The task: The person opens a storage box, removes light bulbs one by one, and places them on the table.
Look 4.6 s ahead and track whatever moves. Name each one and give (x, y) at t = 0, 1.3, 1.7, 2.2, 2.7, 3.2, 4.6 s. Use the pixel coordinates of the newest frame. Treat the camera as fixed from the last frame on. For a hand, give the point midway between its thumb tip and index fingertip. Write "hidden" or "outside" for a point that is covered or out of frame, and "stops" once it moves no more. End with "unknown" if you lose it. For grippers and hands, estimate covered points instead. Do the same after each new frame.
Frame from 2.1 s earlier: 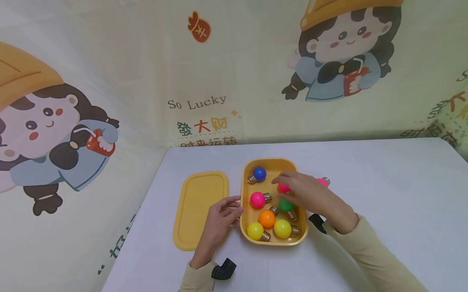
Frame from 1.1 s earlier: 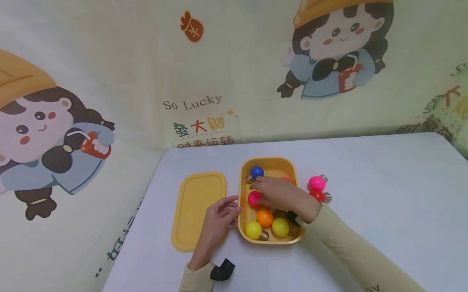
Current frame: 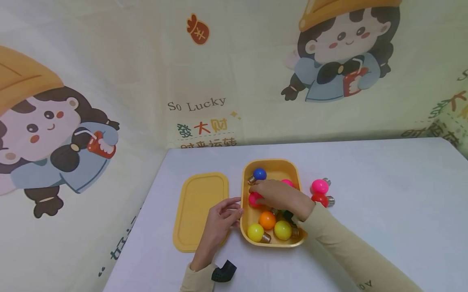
pink light bulb: (255, 200) (277, 186) (285, 181) (294, 177) (302, 173) (309, 171) (313, 173)
right hand: (251, 201) (276, 192) (285, 186) (295, 183) (302, 178) (308, 176) (315, 176)

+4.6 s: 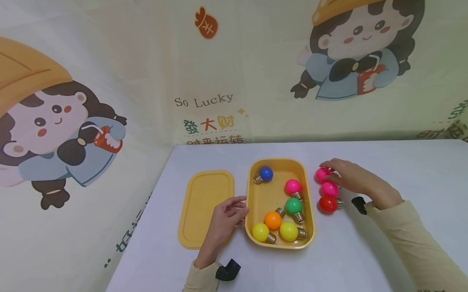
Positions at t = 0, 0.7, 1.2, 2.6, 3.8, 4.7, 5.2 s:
pink light bulb: (293, 187) (293, 187) (293, 187) (290, 189) (289, 186) (297, 186) (308, 188)
right hand: (324, 178) (318, 175) (305, 176) (287, 191) (287, 193) (298, 195) (309, 197)

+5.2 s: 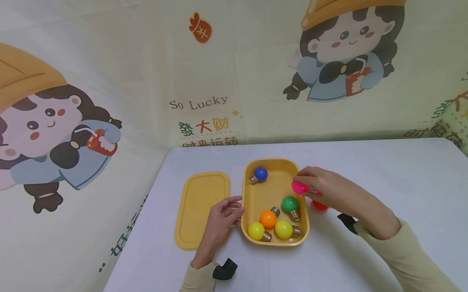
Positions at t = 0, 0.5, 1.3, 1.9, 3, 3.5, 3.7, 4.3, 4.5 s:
pink light bulb: (301, 186) (310, 190) (323, 202) (325, 210) (324, 217) stops
right hand: (301, 195) (312, 200) (326, 212) (325, 220) (327, 227) (325, 222) (322, 220) (309, 212) (301, 212)

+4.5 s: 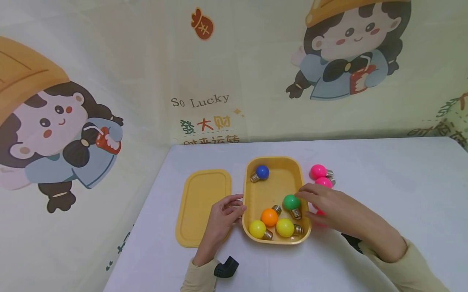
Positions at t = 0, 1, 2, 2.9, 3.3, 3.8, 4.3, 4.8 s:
green light bulb: (292, 204) (290, 203) (288, 205) (283, 204) (281, 203) (287, 198) (297, 193) (310, 188)
right hand: (303, 211) (291, 212) (288, 212) (281, 212) (282, 213) (288, 209) (299, 206) (311, 199)

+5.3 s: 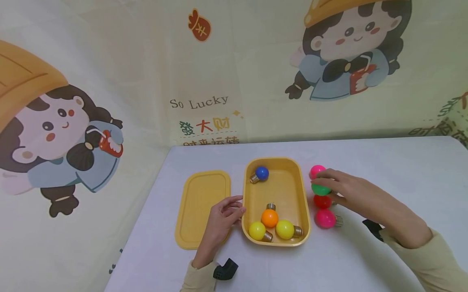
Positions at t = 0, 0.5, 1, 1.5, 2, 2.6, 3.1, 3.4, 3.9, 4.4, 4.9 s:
green light bulb: (322, 187) (333, 183) (342, 182) (346, 181) stops
right hand: (324, 198) (334, 193) (341, 190) (346, 189) (346, 187) (345, 186) (345, 184) (343, 184) (331, 182) (315, 181) (297, 179)

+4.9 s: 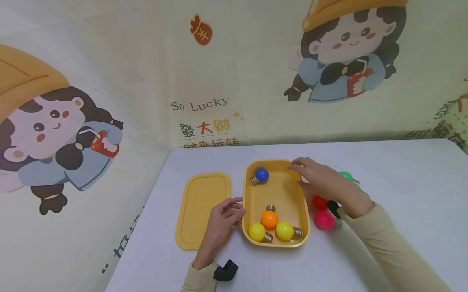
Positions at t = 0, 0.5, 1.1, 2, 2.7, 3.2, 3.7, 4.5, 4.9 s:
blue light bulb: (261, 175) (261, 175) (261, 175) (261, 175) (261, 177) (263, 177) (270, 176) (285, 176) (296, 176)
right hand: (295, 180) (280, 178) (265, 177) (259, 178) (258, 180) (260, 181) (267, 181) (283, 183) (295, 184)

